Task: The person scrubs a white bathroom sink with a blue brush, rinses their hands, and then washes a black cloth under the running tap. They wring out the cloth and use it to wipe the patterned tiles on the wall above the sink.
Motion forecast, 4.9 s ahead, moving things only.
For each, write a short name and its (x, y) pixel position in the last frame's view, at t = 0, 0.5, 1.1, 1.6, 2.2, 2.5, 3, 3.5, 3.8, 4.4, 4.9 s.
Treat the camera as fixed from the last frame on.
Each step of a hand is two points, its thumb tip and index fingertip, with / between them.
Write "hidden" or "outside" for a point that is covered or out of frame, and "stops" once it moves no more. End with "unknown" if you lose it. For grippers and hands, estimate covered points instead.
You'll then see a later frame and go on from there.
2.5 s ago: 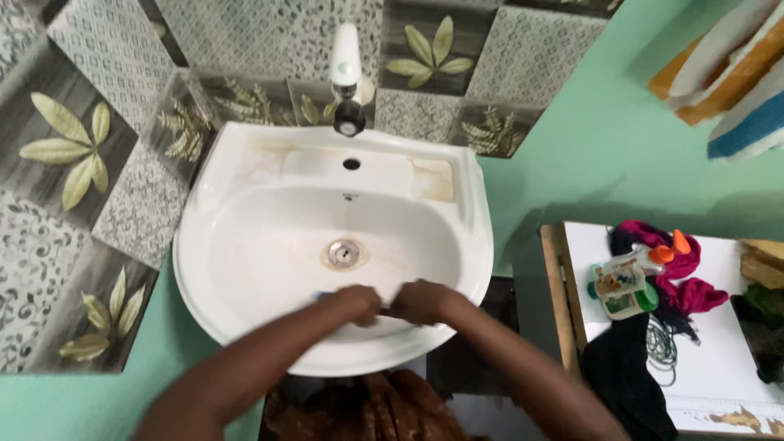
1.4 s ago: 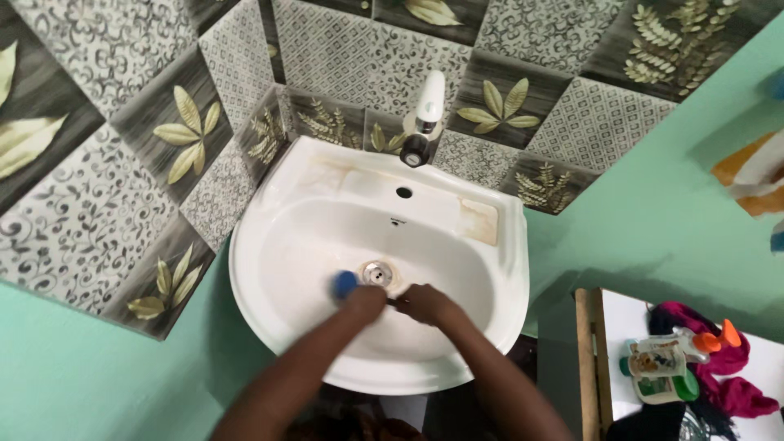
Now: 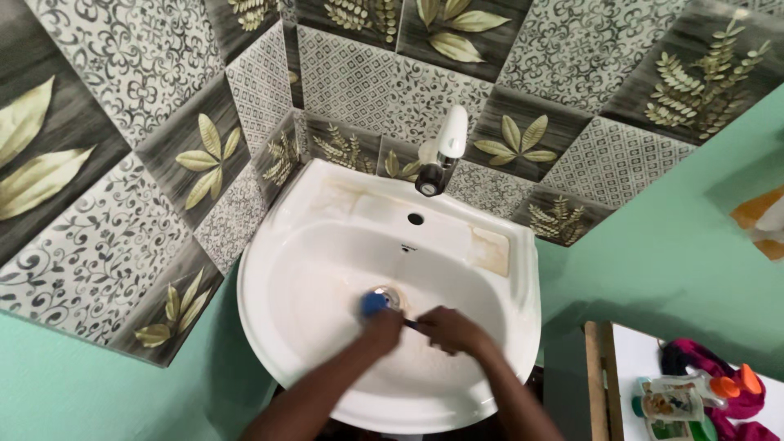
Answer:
blue scrub brush: (410, 323) (418, 353) (397, 349) (389, 344) (380, 346) (380, 317) (365, 338) (370, 335) (348, 307) (346, 314) (341, 308)
left hand: (399, 322)/(400, 323) (405, 363)/(405, 364) (386, 363)/(387, 362) (373, 352)/(378, 352) (371, 345)/(371, 348) (378, 310)/(379, 308) (353, 337)/(351, 338) (353, 339)/(353, 338) (334, 305)/(335, 304) (345, 316)/(346, 316) (342, 300)/(340, 294)
right hand: (419, 325)/(415, 326) (426, 358)/(425, 365) (405, 357)/(408, 363) (401, 348)/(396, 350) (383, 347)/(391, 361) (385, 323)/(381, 326) (371, 339)/(369, 353) (377, 337)/(372, 342) (342, 313)/(341, 315) (343, 337)/(350, 349) (340, 312)/(343, 327)

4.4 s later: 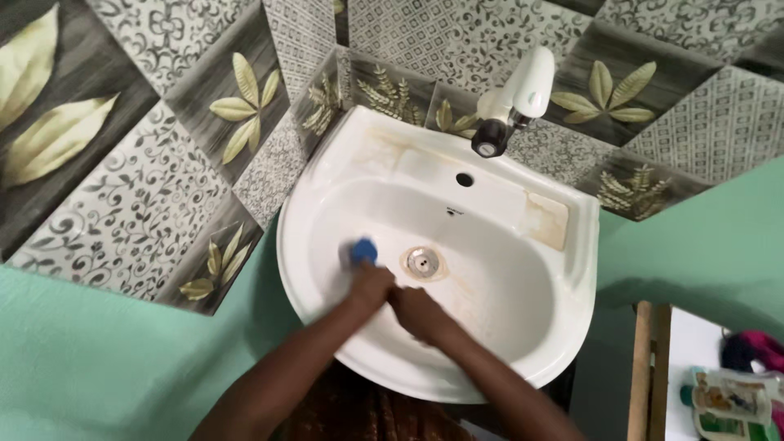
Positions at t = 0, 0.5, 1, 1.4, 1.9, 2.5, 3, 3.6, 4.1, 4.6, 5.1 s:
blue scrub brush: (392, 292) (386, 283) (450, 307) (467, 287) (462, 270) stops
black and chrome tap knob: (490, 138) (490, 138) (490, 138) (497, 126) (478, 119) (485, 124) stops
left hand: (385, 289)/(386, 289) (381, 272)/(380, 265) (442, 290)/(461, 267) (491, 137)/(492, 125) (489, 150)/(464, 138) (382, 151)/(361, 125) (397, 190)/(394, 186) (429, 214)/(430, 202) (412, 159)/(387, 137) (381, 176)/(371, 143) (326, 204)/(340, 170)
right hand: (390, 316)/(396, 328) (386, 289)/(387, 304) (462, 317)/(461, 323) (428, 270)/(422, 259) (426, 202)/(418, 190) (453, 196)/(443, 191) (471, 202)/(467, 199) (461, 223)/(462, 214) (467, 232)/(466, 227) (467, 221)/(467, 214) (368, 202)/(354, 196)

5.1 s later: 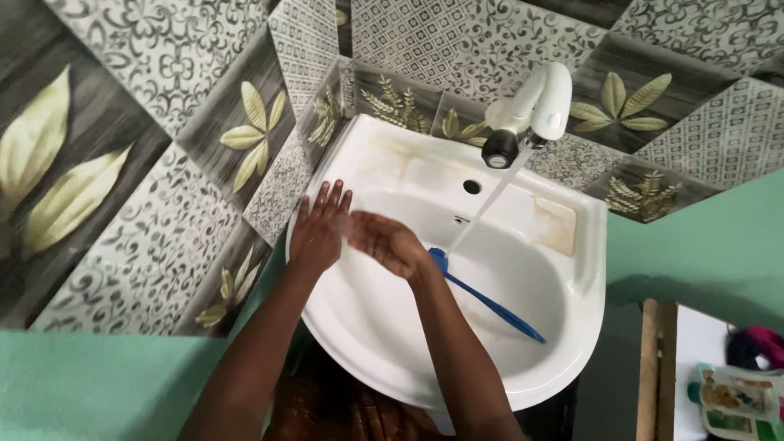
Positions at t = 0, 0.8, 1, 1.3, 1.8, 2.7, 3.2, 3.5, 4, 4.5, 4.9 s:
left hand: (335, 224)/(348, 188) (417, 327)/(399, 319) (357, 252)/(350, 223) (449, 345)/(432, 328) (361, 293)/(344, 279) (453, 235)/(450, 227) (377, 177)/(358, 142) (420, 156)/(386, 134) (449, 172)/(430, 143) (456, 197)/(474, 191) (498, 222)/(497, 208)
right hand: (379, 221)/(364, 215) (444, 194)/(445, 193) (391, 242)/(374, 244) (484, 207)/(477, 205) (402, 262)/(395, 263) (466, 214)/(462, 210) (426, 177)/(420, 170) (459, 184)/(451, 173) (483, 200)/(482, 192) (479, 194)/(472, 186) (487, 205)/(484, 197)

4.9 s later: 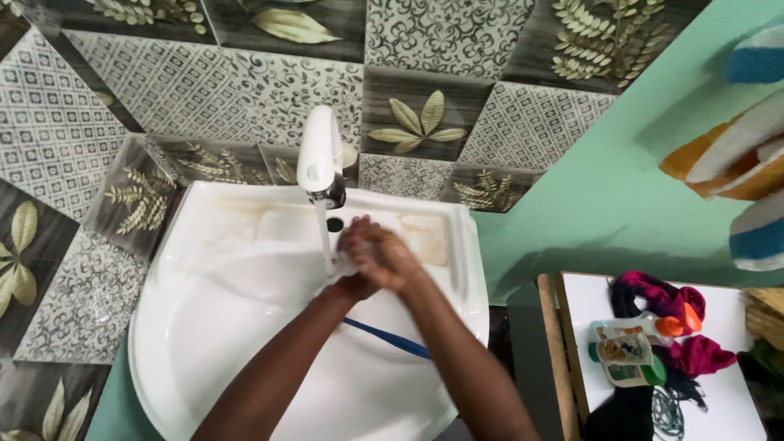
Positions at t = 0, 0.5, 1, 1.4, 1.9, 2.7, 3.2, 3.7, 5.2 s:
left hand: (389, 252)/(387, 237) (423, 228)/(425, 212) (353, 296)/(355, 295) (310, 266)/(317, 258) (184, 341)/(154, 301) (370, 413)/(369, 387) (364, 328)/(374, 330) (313, 265)/(318, 261) (456, 256)/(428, 227)
right hand: (354, 246)/(349, 239) (437, 231)/(430, 221) (393, 323)/(385, 319) (325, 250)/(321, 253) (313, 253)/(310, 255) (330, 249)/(329, 251) (385, 347)/(391, 351) (393, 369)/(387, 350) (456, 253)/(460, 230)

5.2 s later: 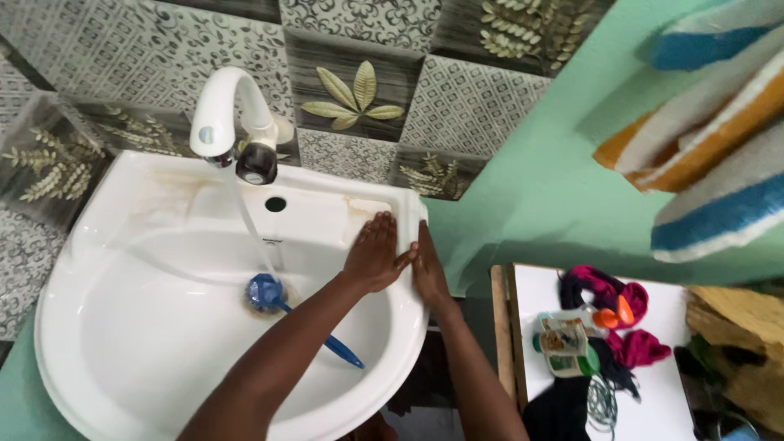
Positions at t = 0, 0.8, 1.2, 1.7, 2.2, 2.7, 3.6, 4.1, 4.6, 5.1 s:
left hand: (413, 248)/(389, 218) (292, 246)/(300, 243) (158, 261)/(138, 233) (229, 192)/(187, 169) (258, 216)/(256, 185) (358, 210)/(346, 183) (148, 297)/(145, 252) (294, 431)/(284, 400) (306, 256)/(308, 256) (305, 250)/(309, 243)
right hand: (415, 245)/(423, 223) (316, 244)/(307, 239) (293, 227)/(281, 224) (272, 236)/(260, 234) (288, 236)/(282, 237) (328, 248)/(320, 245) (195, 265)/(180, 268) (318, 219)/(313, 216) (281, 301)/(276, 301) (375, 379)/(366, 357)

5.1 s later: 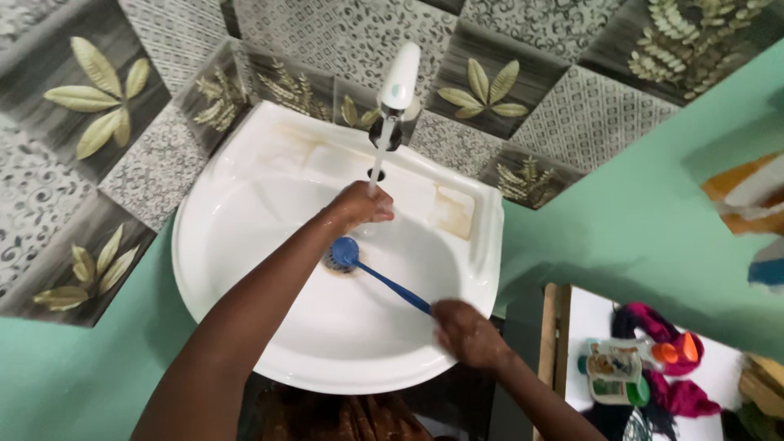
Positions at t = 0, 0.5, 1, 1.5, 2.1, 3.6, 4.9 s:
blue scrub brush: (382, 279) (382, 279) (382, 279) (382, 279) (382, 279) (382, 279) (392, 263)
black and chrome tap knob: (385, 134) (385, 134) (385, 134) (385, 134) (385, 134) (397, 121) (398, 125)
left hand: (388, 209)/(390, 204) (364, 186)/(371, 183) (418, 223)/(419, 219) (464, 247)/(470, 221) (393, 234)/(400, 227) (406, 114)/(403, 118) (295, 198)/(304, 206)
right hand: (431, 331)/(431, 309) (379, 170)/(380, 182) (487, 194)/(480, 188) (468, 257)/(496, 234) (461, 212)/(461, 199) (375, 218)/(371, 217) (378, 248)/(379, 245)

